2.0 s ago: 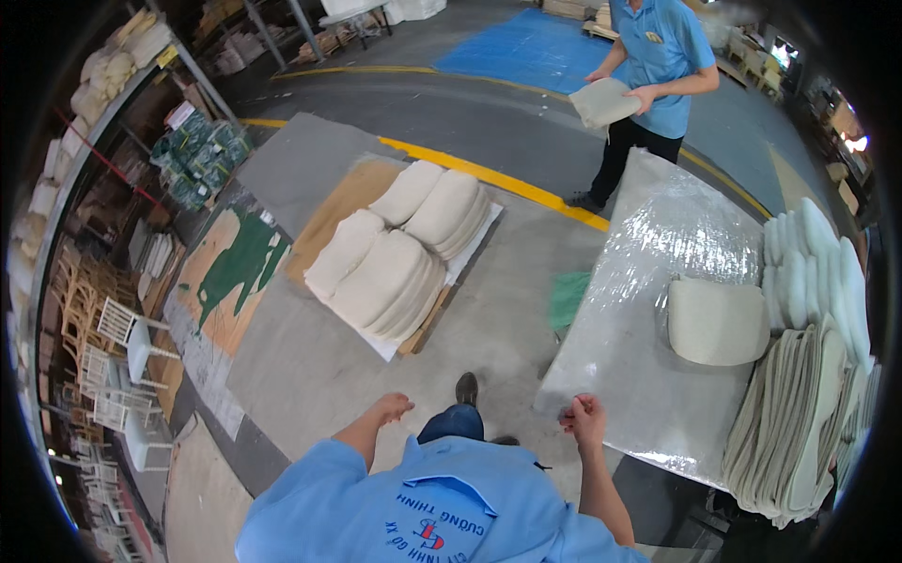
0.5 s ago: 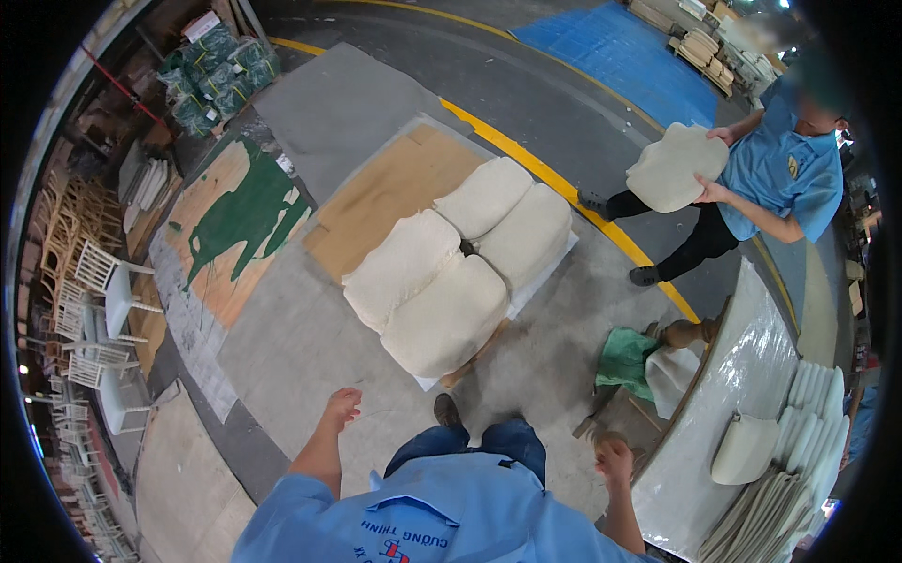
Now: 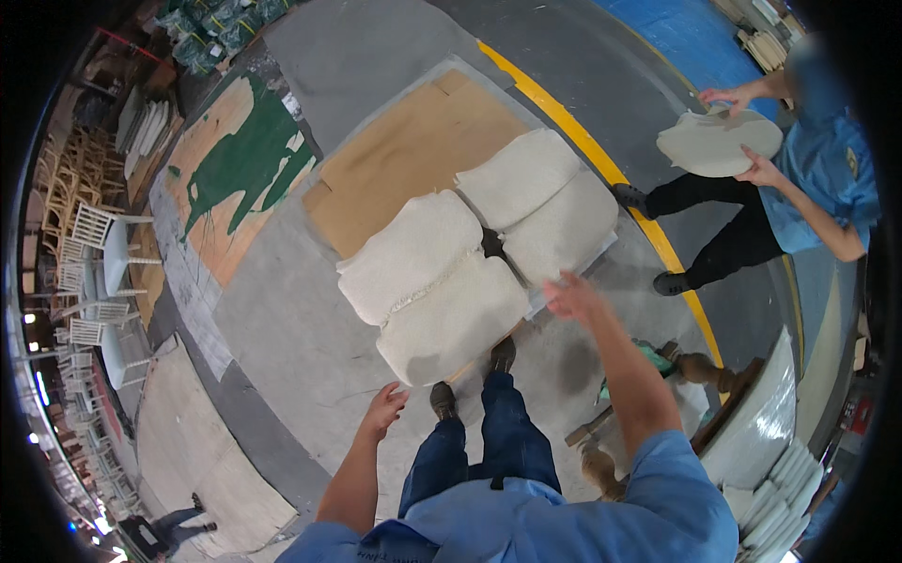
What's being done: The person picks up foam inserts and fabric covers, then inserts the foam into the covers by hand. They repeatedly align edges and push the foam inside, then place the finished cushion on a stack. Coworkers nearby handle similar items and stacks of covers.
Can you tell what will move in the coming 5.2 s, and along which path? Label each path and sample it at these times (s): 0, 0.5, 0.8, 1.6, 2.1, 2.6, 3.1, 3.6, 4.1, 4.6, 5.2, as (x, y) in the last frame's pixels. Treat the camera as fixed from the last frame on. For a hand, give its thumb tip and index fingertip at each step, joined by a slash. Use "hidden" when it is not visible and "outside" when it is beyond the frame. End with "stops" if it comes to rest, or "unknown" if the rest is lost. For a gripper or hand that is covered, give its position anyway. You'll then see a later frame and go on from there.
bunch of beige cushions with a fringed edge: (454, 320) (455, 323) (474, 356) (529, 344) (537, 344) (561, 334) (569, 297) (453, 279) (467, 274) (462, 275) (454, 279)
bunch of beige cushions: (409, 256) (409, 256) (409, 256) (412, 251) (402, 244) (355, 337) (400, 314) (391, 313) (394, 312) (400, 313) (403, 309)
left hand: (411, 387)/(399, 379) (368, 342)/(387, 345) (379, 341)/(396, 345) (387, 290)/(400, 300) (372, 281)/(372, 281) (289, 360)/(294, 346) (362, 288)/(359, 285) (381, 325)/(359, 327) (375, 324)/(362, 325) (384, 327)/(380, 326) (363, 269)/(347, 266)
right hand: (539, 281)/(561, 271) (491, 292)/(505, 273) (531, 351)/(546, 327) (564, 399)/(559, 391) (576, 402)/(574, 394) (599, 402)/(604, 387) (665, 257)/(656, 187) (452, 222)/(449, 184) (481, 274)/(494, 253) (482, 265)/(496, 242) (474, 251)/(491, 238)

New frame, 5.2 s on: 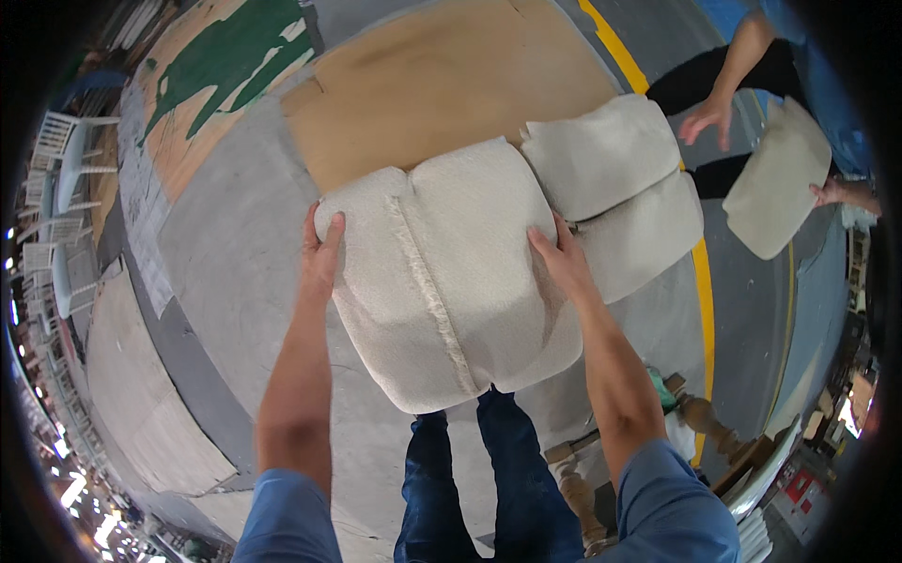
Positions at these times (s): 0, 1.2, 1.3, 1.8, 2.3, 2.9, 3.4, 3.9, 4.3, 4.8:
bunch of beige cushions with a fringed edge: (482, 260) (495, 241) stops
bunch of beige cushions: (395, 296) (401, 350) stops
single beige cushion: hidden outside outside outside outside outside outside outside (633, 526) (558, 416)
left hand: (341, 217)/(317, 205) (372, 449)/(360, 431) (467, 494)/(463, 473) outside outside/(667, 559) outside outside outside outside/(542, 530) (335, 453)/(340, 436)
right hand: (530, 229)/(550, 211) outside outside outside outside outside outside outside outside/(644, 547) (604, 460)/(615, 394)

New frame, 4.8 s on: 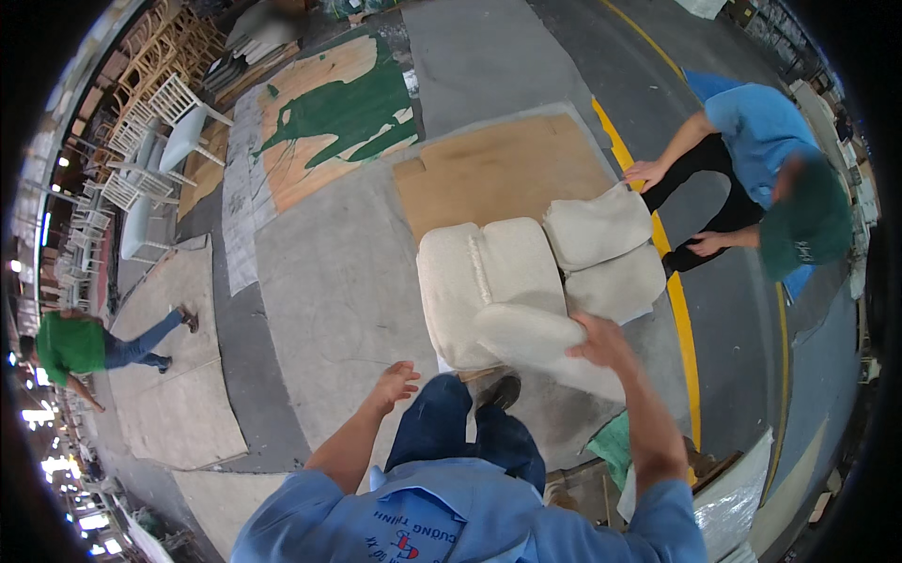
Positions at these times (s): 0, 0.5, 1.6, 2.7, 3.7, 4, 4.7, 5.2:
single beige cushion: (547, 348) (478, 266) (495, 269) (496, 258) hidden hidden hidden hidden
left hand: (413, 361)/(411, 364) (395, 249)/(394, 258) (481, 213)/(482, 231) (525, 220)/(518, 216) (502, 436)/(503, 421) (575, 489)/(582, 475) outside/(595, 562) outside/(595, 557)
right hand: (569, 353)/(572, 318) (476, 256)/(472, 226) (561, 383)/(542, 390) (451, 286)/(462, 295) outside outside unknown

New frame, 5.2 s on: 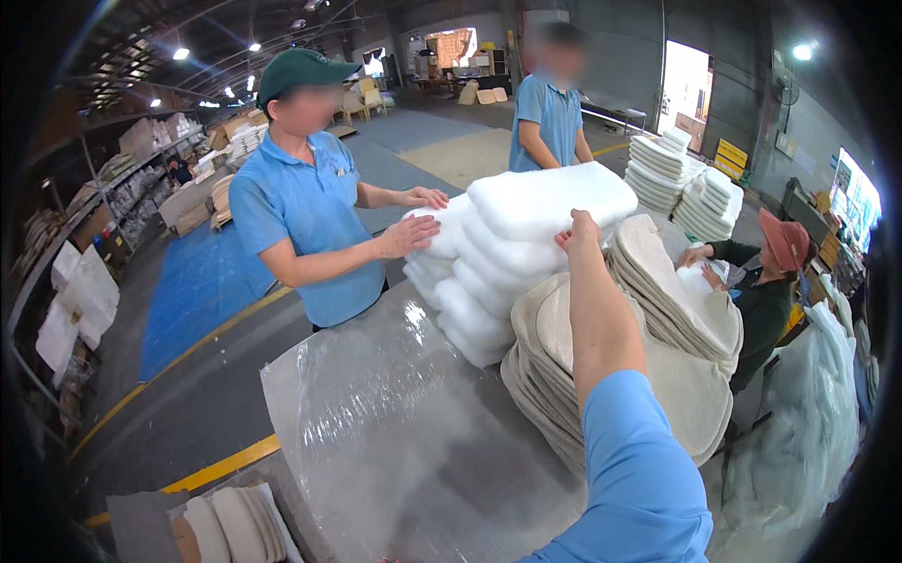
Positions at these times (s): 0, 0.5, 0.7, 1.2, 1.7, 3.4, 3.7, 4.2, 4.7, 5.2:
white foam insert: (550, 198) (548, 190) (548, 191) (566, 203) (440, 553) outside outside outside outside outside
left hand: outside/(396, 561) outside/(394, 539) outside/(388, 540) outside/(400, 557) outside/(325, 558) outside outside outside stops
right hand: (573, 209)/(574, 221) (569, 179)/(576, 197) (557, 186)/(570, 207) (615, 200)/(606, 202) (475, 540)/(449, 510) (528, 522)/(516, 524) (526, 524)/(516, 522) outside/(450, 561) outside outside

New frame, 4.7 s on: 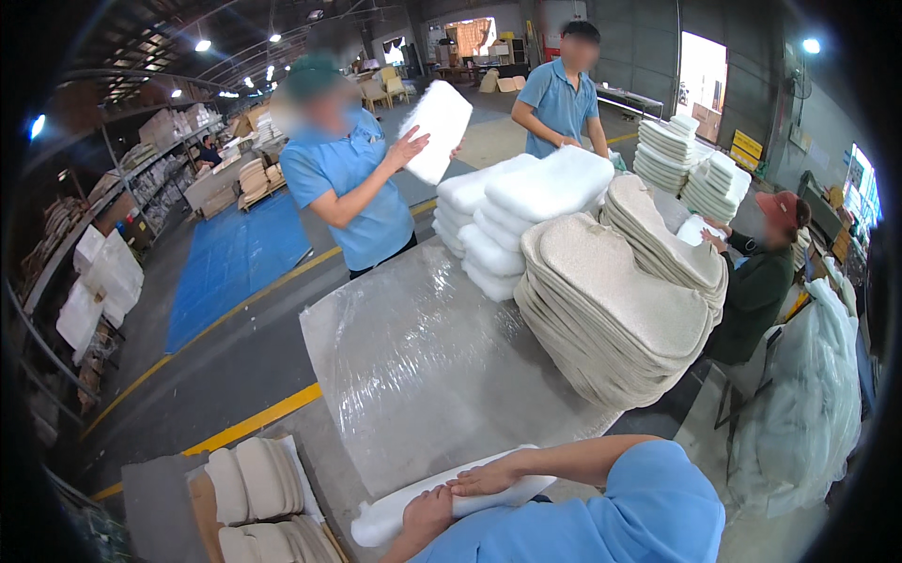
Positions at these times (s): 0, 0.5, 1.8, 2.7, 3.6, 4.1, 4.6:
white foam insert: (451, 495) (454, 490) (442, 496) (443, 476) (401, 499) stops
beige fabric cover: (620, 284) (620, 284) (620, 284) (620, 284) (609, 279) (590, 270) (561, 452)
left hand: (455, 513)/(446, 493) (446, 504)/(445, 494) (344, 519)/(368, 511) (367, 500)/(346, 498) (408, 488)/(383, 475) (435, 441)/(427, 422) (531, 543)/(542, 499)
right hand: (451, 494)/(448, 483) (467, 491)/(454, 479) (556, 428)/(533, 439) (502, 441)/(515, 413) (608, 233)/(607, 229) (612, 219)/(616, 217) (566, 517)/(569, 508)

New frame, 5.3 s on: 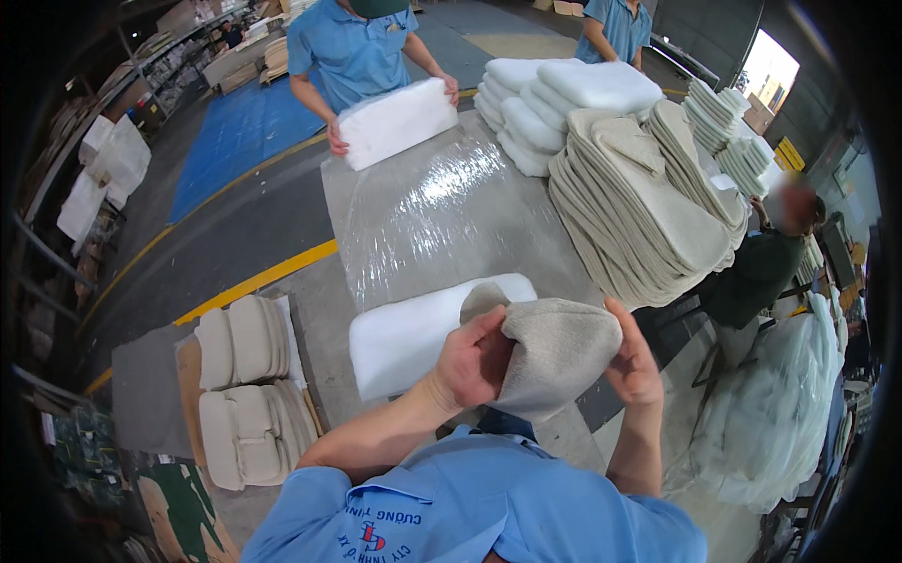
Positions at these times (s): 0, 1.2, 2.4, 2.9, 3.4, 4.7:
white foam insert: (430, 332) (430, 332) (447, 335) (446, 349) (456, 370) (454, 362)
beige fabric cover: (547, 352) (495, 249) (499, 241) (499, 241) (505, 243) (468, 240)
left hand: (501, 308)/(546, 314) (449, 231)/(456, 222) (349, 324)/(351, 343) (323, 354)/(338, 361) (348, 375)/(356, 379) (416, 225)/(414, 217)
right hand: (611, 345)/(599, 314) (514, 251)/(517, 203) (525, 313)/(537, 310) (544, 348)/(552, 327) (555, 328)/(555, 298) (489, 296)/(487, 284)

